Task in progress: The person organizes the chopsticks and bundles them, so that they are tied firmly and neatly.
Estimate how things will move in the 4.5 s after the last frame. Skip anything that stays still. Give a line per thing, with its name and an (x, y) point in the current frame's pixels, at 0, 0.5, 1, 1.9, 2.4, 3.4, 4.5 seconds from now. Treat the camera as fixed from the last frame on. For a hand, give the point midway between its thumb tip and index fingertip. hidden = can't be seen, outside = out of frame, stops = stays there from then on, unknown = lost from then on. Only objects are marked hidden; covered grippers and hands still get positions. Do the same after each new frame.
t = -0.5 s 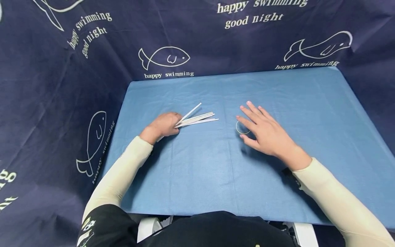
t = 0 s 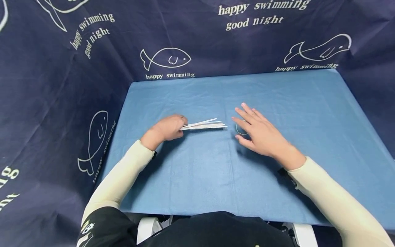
bunch of white chopsticks: (194, 126) (200, 133) (203, 135) (200, 134) (205, 132) (199, 129) (197, 130)
left hand: (185, 130) (198, 134) (203, 139) (215, 138) (213, 136) (198, 134) (195, 134)
right hand: (237, 128) (216, 133) (224, 138) (222, 129) (226, 124) (249, 131) (251, 119)

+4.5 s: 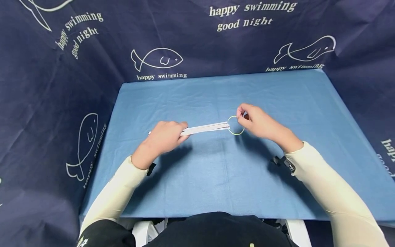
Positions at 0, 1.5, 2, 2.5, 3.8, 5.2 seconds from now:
bunch of white chopsticks: (190, 130) (186, 122) (187, 123) (190, 128) (203, 143) (189, 125)
yellow rubber band: (236, 126) (221, 125) (222, 125) (231, 127) (234, 141) (223, 126)
left hand: (188, 135) (183, 127) (184, 128) (186, 133) (197, 144) (183, 130)
right hand: (244, 119) (229, 130) (226, 132) (230, 130) (237, 128) (230, 133)

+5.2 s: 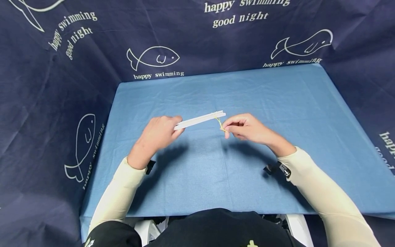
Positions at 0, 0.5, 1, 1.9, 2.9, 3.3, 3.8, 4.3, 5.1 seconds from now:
bunch of white chopsticks: (186, 123) (189, 129) (194, 136) (195, 131) (187, 125) (191, 132) (189, 128) (194, 139) (196, 138)
yellow rubber band: (220, 123) (227, 133) (229, 137) (228, 130) (222, 123) (227, 135) (229, 132) (227, 141) (228, 139)
left hand: (180, 128) (185, 133) (189, 138) (190, 134) (183, 129) (188, 133) (187, 130) (190, 140) (196, 141)
right hand: (228, 130) (228, 137) (236, 142) (232, 127) (225, 127) (227, 132) (234, 138) (230, 146) (229, 141)

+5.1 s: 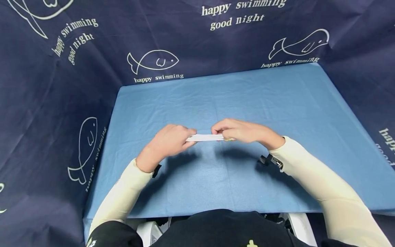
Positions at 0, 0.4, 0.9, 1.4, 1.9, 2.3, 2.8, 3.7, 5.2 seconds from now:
bunch of white chopsticks: (196, 138) (195, 137) (193, 132) (197, 132) (201, 133) (198, 131) (202, 131) (195, 129) (205, 130)
yellow rubber band: (227, 139) (229, 137) (223, 128) (224, 129) (226, 130) (228, 130) (230, 129) (222, 127) (222, 130)
left hand: (195, 141) (195, 140) (191, 138) (196, 136) (201, 135) (202, 132) (200, 132) (198, 131) (207, 130)
right hand: (228, 140) (226, 135) (234, 130) (224, 132) (222, 125) (222, 120) (236, 129) (226, 129) (216, 133)

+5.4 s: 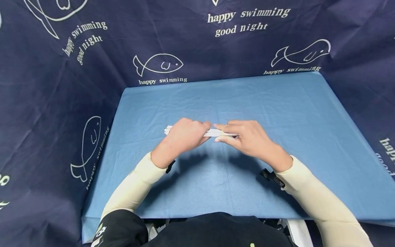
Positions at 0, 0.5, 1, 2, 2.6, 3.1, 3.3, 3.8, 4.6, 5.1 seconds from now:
left hand: (209, 132) (208, 131) (210, 135) (210, 133) (207, 134) (210, 130) (205, 131) (198, 128) stops
right hand: (219, 135) (223, 134) (217, 136) (221, 132) (222, 134) (225, 119) (231, 116) (233, 118) (237, 121) (236, 122)

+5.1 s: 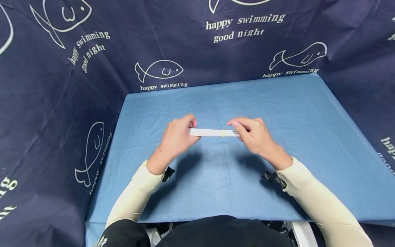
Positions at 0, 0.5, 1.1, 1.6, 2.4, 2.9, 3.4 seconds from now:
bunch of white chopsticks: (209, 132) (210, 137) (211, 140) (210, 139) (208, 137) (211, 135) (211, 136)
yellow rubber band: (223, 133) (222, 136) (219, 141) (217, 138) (212, 136) stops
left hand: (200, 131) (201, 140) (205, 143) (201, 142) (200, 137) (207, 137) (207, 142)
right hand: (235, 124) (231, 138) (215, 141) (221, 143) (227, 137) (233, 138) (230, 140)

